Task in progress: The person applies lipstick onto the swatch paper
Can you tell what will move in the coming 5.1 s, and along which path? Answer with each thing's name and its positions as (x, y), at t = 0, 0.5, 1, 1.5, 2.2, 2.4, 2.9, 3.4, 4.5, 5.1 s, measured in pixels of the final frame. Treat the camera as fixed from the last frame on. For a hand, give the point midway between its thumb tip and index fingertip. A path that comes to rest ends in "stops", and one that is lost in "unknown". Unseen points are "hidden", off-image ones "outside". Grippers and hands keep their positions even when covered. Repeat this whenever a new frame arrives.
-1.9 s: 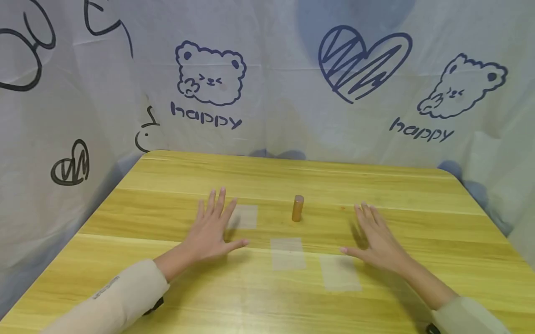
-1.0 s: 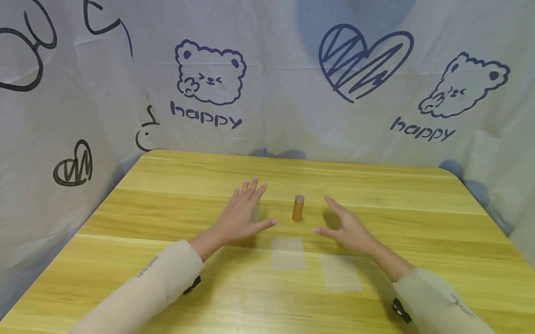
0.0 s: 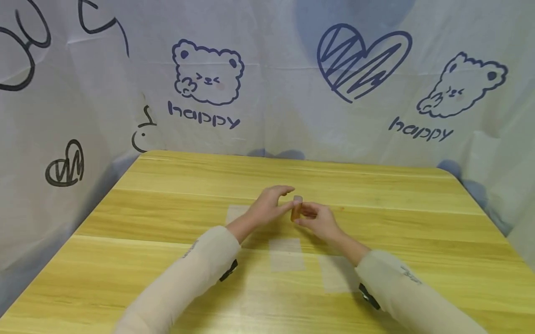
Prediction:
gold lipstick cap: (298, 202) (298, 201) (298, 202) (295, 202) (290, 208) (289, 211) (286, 222) (287, 224) (286, 227) (280, 219)
red lipstick in gold tube: (295, 216) (296, 216) (296, 215) (296, 216) (301, 217) (302, 219) (302, 226) (303, 227) (304, 229) (307, 224)
left hand: (293, 193) (295, 197) (297, 200) (294, 196) (288, 203) (286, 208) (282, 221) (286, 224) (286, 228) (281, 219)
right hand: (293, 210) (293, 212) (292, 213) (292, 211) (296, 215) (297, 218) (298, 226) (298, 227) (299, 231) (307, 226)

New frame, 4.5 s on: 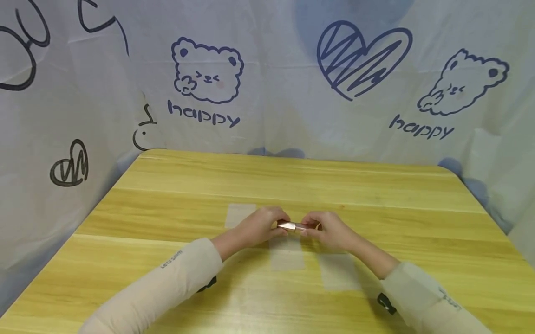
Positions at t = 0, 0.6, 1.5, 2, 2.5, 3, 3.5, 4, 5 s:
gold lipstick cap: (286, 225) (280, 217) (290, 209) stops
red lipstick in gold tube: (303, 227) (307, 222) (315, 215) (316, 217) (314, 219) (311, 220) (307, 219) (299, 225) (296, 228)
left hand: (286, 226) (280, 217) (289, 209) (289, 211) (290, 210) (287, 201) (289, 206) (292, 213) (292, 214)
right hand: (298, 229) (306, 224) (315, 218) (316, 220) (314, 222) (311, 223) (306, 222) (297, 227) (292, 230)

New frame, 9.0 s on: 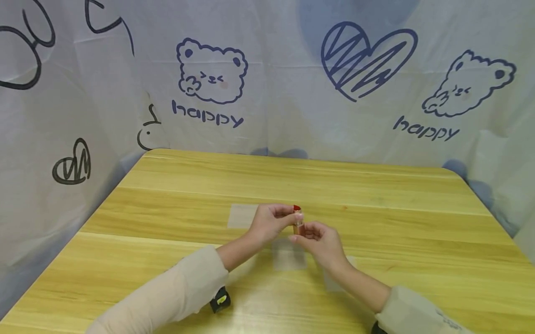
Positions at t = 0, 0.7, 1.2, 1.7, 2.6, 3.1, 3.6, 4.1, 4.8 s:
red lipstick in gold tube: (298, 225) (297, 225) (296, 220) (298, 212) (280, 208) (274, 200) (262, 202) (254, 204) (250, 205)
left hand: (298, 212) (297, 213) (295, 211) (274, 211) (239, 212) stops
right hand: (291, 231) (289, 230) (292, 224) (295, 217) (284, 209) (273, 198) (263, 201) (255, 200) (247, 199)

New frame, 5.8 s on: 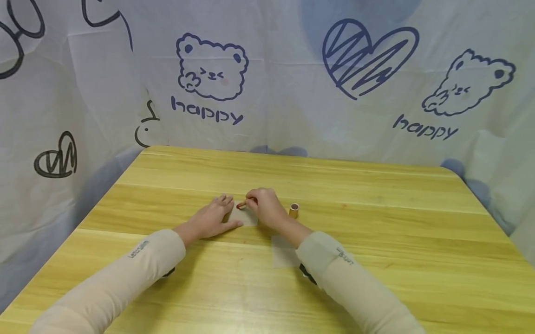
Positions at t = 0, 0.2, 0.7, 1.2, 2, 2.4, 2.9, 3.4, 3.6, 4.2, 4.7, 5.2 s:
red lipstick in gold tube: (246, 203) (245, 203) (244, 204) (246, 205) (248, 208) (250, 209) (253, 212) (254, 214) (256, 215) (258, 218) (261, 221) (266, 217)
right hand: (244, 198) (243, 199) (243, 200) (244, 201) (247, 204) (250, 206) (252, 208) (254, 209) (255, 211) (259, 214) (259, 216) (263, 212)

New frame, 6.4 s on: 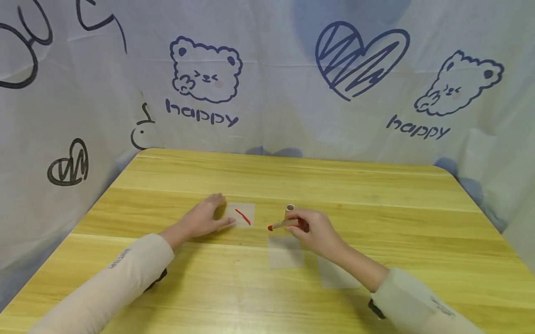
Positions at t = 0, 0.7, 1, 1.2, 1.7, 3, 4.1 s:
red lipstick in gold tube: (285, 224) (294, 231) (293, 235) (294, 236) (293, 237) (288, 237) (286, 237)
left hand: (231, 206) (242, 217) (254, 229) (260, 235) (271, 245) unknown
right hand: (283, 223) (291, 228) (291, 232) (291, 233) (289, 235) (284, 235) (282, 237)

